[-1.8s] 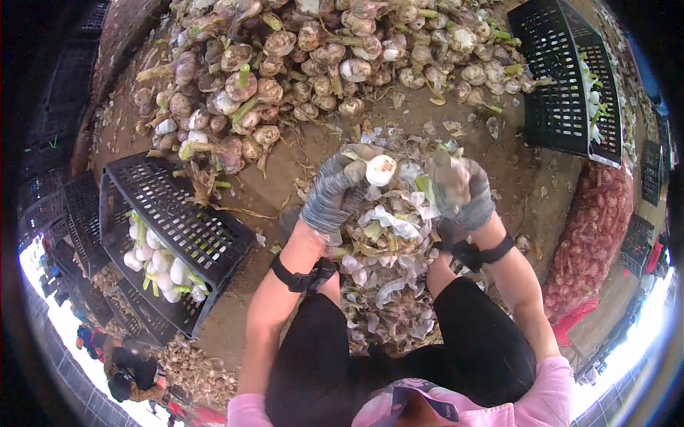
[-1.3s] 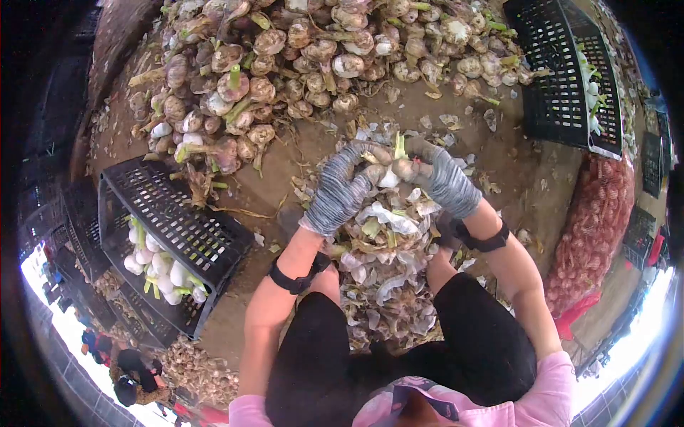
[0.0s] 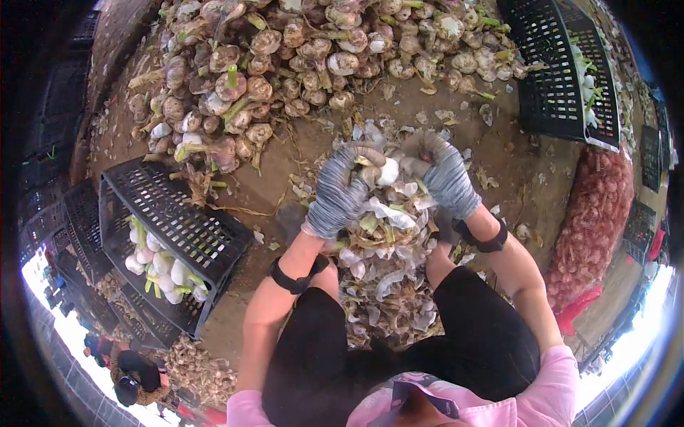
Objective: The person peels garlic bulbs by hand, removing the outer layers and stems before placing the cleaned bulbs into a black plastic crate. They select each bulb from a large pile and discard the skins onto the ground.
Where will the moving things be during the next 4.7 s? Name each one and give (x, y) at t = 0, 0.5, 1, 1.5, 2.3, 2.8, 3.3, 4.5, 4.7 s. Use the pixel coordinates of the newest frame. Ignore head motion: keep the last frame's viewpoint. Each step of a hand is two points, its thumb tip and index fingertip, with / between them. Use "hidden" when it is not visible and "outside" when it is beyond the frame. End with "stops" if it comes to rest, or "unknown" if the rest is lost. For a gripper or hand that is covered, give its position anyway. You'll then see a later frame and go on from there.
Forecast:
small garlic bulb with green stem: (387, 171) (392, 166) (395, 159) (395, 158) (393, 156) (541, 111) hidden hidden hidden
small garlic bulb with green stem: (467, 84) (467, 84) (467, 84) (467, 84) (467, 84) (467, 84) hidden (390, 149) (385, 154)
left hand: (377, 171)/(380, 163) (375, 165)/(375, 156) (376, 162)/(381, 159) (376, 162)/(381, 156) (374, 164)/(380, 164) (406, 212)/(405, 207) (398, 183)/(399, 168) (392, 161)/(396, 132) (363, 141)/(390, 141)
right hand: (406, 168)/(405, 153) (402, 173)/(397, 150) (411, 164)/(407, 156) (413, 162)/(408, 154) (409, 163)/(407, 140) (564, 130)/(542, 104) (470, 91)/(474, 94) (414, 152)/(413, 146) (408, 163)/(408, 149)

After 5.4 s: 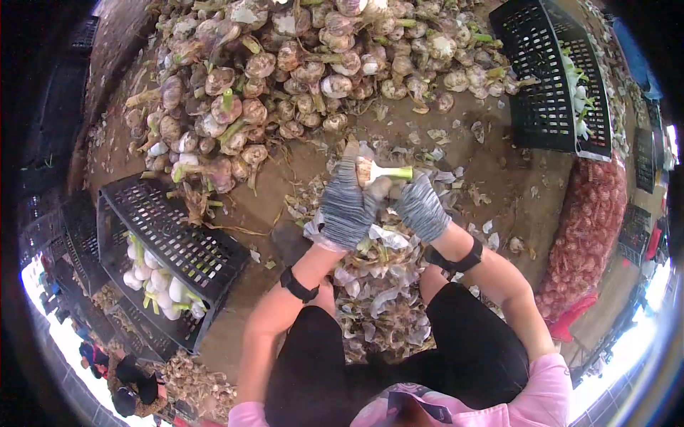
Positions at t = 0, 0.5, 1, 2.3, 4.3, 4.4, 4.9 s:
small garlic bulb with green stem: (445, 101) (445, 101) (445, 101) hidden (369, 176) (375, 176) (384, 195)
left hand: (380, 175)/(359, 148) (373, 175)/(362, 158) (345, 170)/(360, 158) (394, 189)/(404, 181) (369, 179)/(361, 159) (370, 184)/(364, 160) (371, 201)/(374, 193)
right hand: (385, 186)/(381, 177) (389, 193)/(383, 182) (396, 213)/(388, 206) (447, 113)/(453, 108) (405, 190)/(397, 178) (404, 191)/(397, 166) (416, 172)/(407, 165)

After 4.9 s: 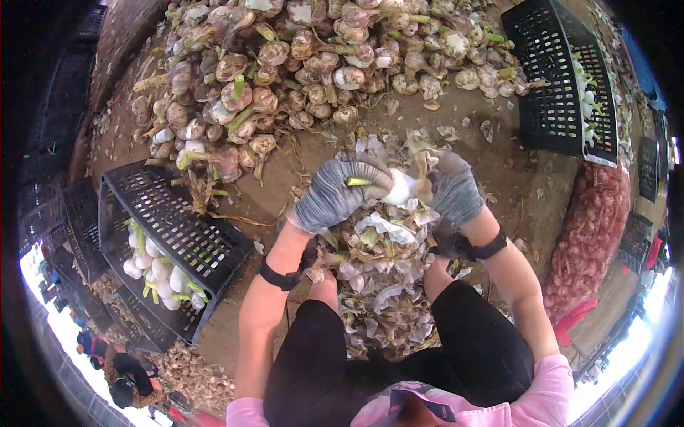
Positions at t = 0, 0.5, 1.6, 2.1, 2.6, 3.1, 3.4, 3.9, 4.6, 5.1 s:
small garlic bulb with green stem: (397, 187) (367, 154) hidden hidden hidden hidden hidden hidden hidden hidden
large garlic bulb with green stem: hidden hidden hidden (388, 148) (383, 161) (378, 180) (388, 175) (393, 189) (429, 170) (412, 141)
left hand: (383, 193)/(386, 185) (348, 158)/(353, 149) (403, 173)/(404, 159) (399, 170)/(383, 127) (383, 168)/(384, 141) (368, 158)/(367, 169) (393, 172)/(387, 157) (379, 171)/(384, 167) (404, 161)/(406, 156) (392, 142)/(395, 136)
right hand: (428, 166)/(418, 159) (458, 172)/(454, 152) (425, 66)/(422, 69) (407, 133)/(403, 128) (408, 161)/(404, 153) (404, 187)/(400, 171) (406, 176)/(406, 155) (391, 188)/(386, 179) (441, 166)/(426, 153) (439, 137)/(422, 148)

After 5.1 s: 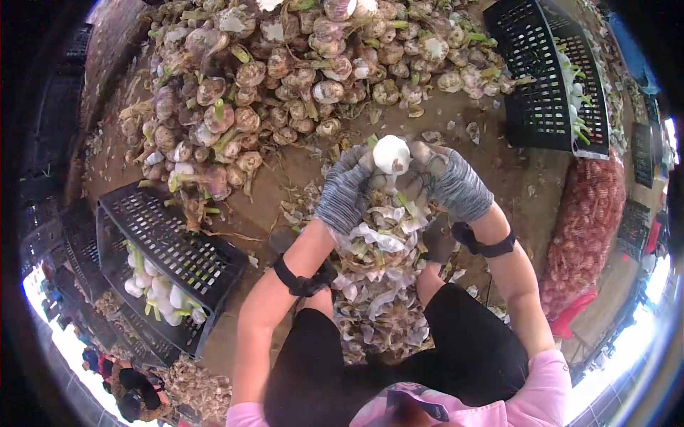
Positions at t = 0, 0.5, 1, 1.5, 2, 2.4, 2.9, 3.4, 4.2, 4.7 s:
large garlic bulb with green stem: (391, 155) (387, 156) (394, 163) (399, 169) (402, 171) (450, 150) hidden hidden hidden hidden
garlic bulb with long green stem: (411, 95) (411, 95) (411, 95) (411, 95) (411, 95) (411, 95) (398, 117) (381, 147) (363, 185) (372, 178)
left hand: (372, 157)/(374, 149) (367, 160)/(367, 154) (373, 162)/(374, 157) (383, 167)/(384, 166) (386, 169)/(385, 167) (405, 176)/(403, 167) (392, 182)/(396, 178) (391, 167)/(369, 125) (355, 155)/(365, 171) (370, 175)/(370, 159)
right hand: (416, 151)/(401, 161) (407, 165)/(402, 152) (407, 167)/(408, 160) (408, 178)/(406, 152) (423, 170)/(424, 163) (477, 154)/(456, 134) (410, 93)/(420, 86) (401, 135)/(399, 138) (384, 206)/(379, 187) (386, 194)/(389, 173)

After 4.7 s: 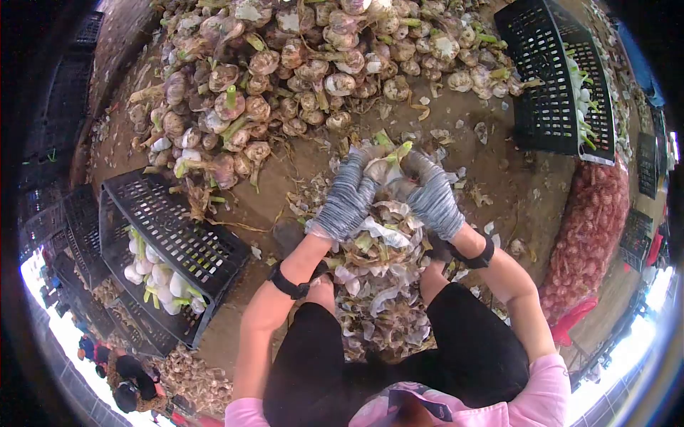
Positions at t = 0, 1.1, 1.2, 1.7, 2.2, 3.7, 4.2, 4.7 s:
garlic bulb with long green stem: (381, 171) (369, 161) (365, 158) (382, 165) (399, 170) hidden hidden hidden
garlic bulb with long green stem: hidden hidden hidden hidden hidden (387, 152) (366, 180) (369, 164)
left hand: (380, 166)/(380, 151) (349, 161)/(356, 151) (347, 160)/(353, 150) (367, 167)/(370, 160) (376, 169)/(377, 161) (392, 169)/(380, 133) (355, 149)/(374, 165) (363, 159)/(370, 145)
right hand: (395, 186)/(398, 166) (413, 191)/(403, 184) (450, 200)/(435, 187) (406, 172)/(398, 161) (421, 173)/(417, 148) (408, 160)/(404, 152) (393, 185)/(392, 170) (383, 183)/(387, 162)

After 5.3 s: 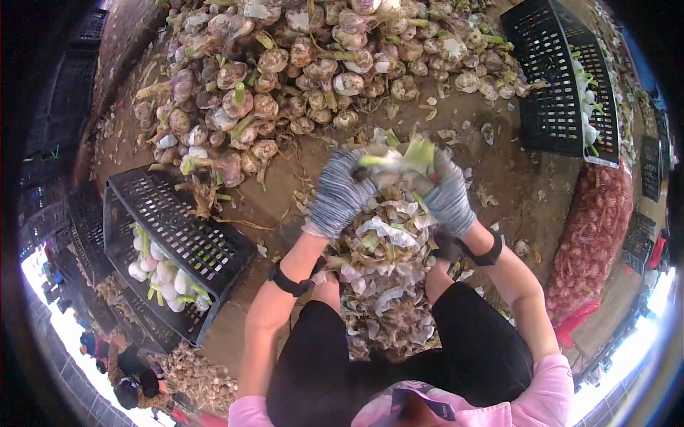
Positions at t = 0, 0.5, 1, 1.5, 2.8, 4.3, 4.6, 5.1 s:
garlic bulb with long green stem: (387, 169) (394, 188) (377, 167) (381, 177) (391, 177) hidden hidden hidden
brownish garlic bulb with green stem: hidden hidden hidden hidden hidden (381, 150) (384, 167) (377, 176)
left hand: (388, 175)/(383, 154) (373, 183)/(379, 172) (353, 160)/(370, 156) (357, 168)/(377, 164) (367, 170)/(385, 158) (393, 160)/(382, 131) (404, 189)/(383, 138) (378, 182)/(379, 155)
right hand: (412, 172)/(411, 154) (413, 167)/(409, 150) (475, 182)/(458, 161) (437, 146)/(428, 141) (413, 170)/(409, 162) (398, 166)/(400, 136) (398, 155)/(396, 145) (404, 179)/(402, 169)

